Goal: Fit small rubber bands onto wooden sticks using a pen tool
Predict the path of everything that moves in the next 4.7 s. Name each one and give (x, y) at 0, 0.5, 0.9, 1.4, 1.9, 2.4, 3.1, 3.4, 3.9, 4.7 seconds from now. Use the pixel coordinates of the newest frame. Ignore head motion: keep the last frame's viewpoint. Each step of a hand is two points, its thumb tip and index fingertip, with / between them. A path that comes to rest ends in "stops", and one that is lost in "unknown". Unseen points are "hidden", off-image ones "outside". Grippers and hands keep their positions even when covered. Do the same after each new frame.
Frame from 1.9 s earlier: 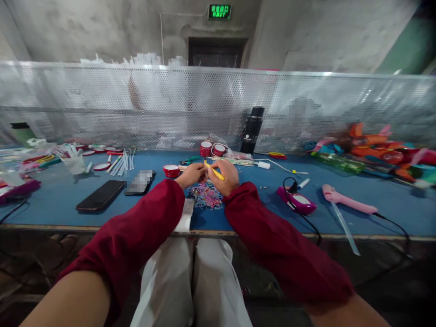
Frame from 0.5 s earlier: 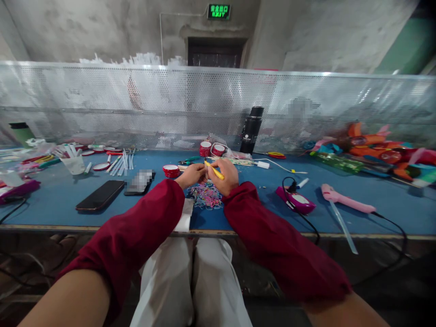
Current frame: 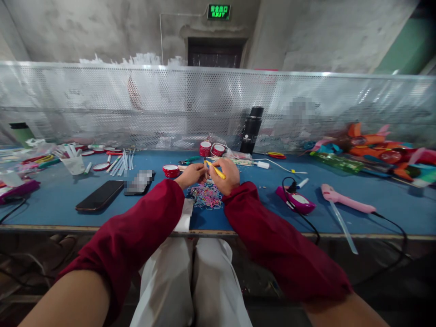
yellow pen tool: (218, 172) (217, 172) (216, 172) (218, 172) (216, 172) (220, 170) (226, 165) (228, 165) (230, 166) (223, 169)
right hand: (211, 167)/(213, 168) (211, 167)/(212, 168) (211, 168)/(212, 168) (211, 168)/(212, 169) (211, 168)/(212, 169) (213, 166)/(210, 166) (217, 162)/(217, 165) (217, 160)/(217, 163) (219, 159)/(220, 163) (213, 164)/(215, 165)

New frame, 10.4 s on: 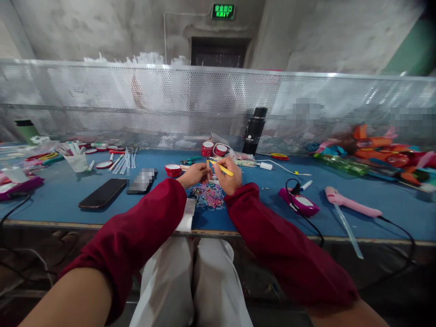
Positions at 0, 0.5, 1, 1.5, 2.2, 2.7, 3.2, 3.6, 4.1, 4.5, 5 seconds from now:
small wooden stick: (208, 167) (208, 166) (208, 166) (208, 166) (208, 167) (212, 165) (212, 158) (214, 164) stops
left hand: (212, 169)/(210, 174) (213, 169)/(211, 175) (213, 169)/(211, 175) (212, 169)/(210, 175) (211, 170)/(210, 175) (217, 167)/(216, 170) (219, 162)/(216, 165) (219, 167)/(217, 171) stops

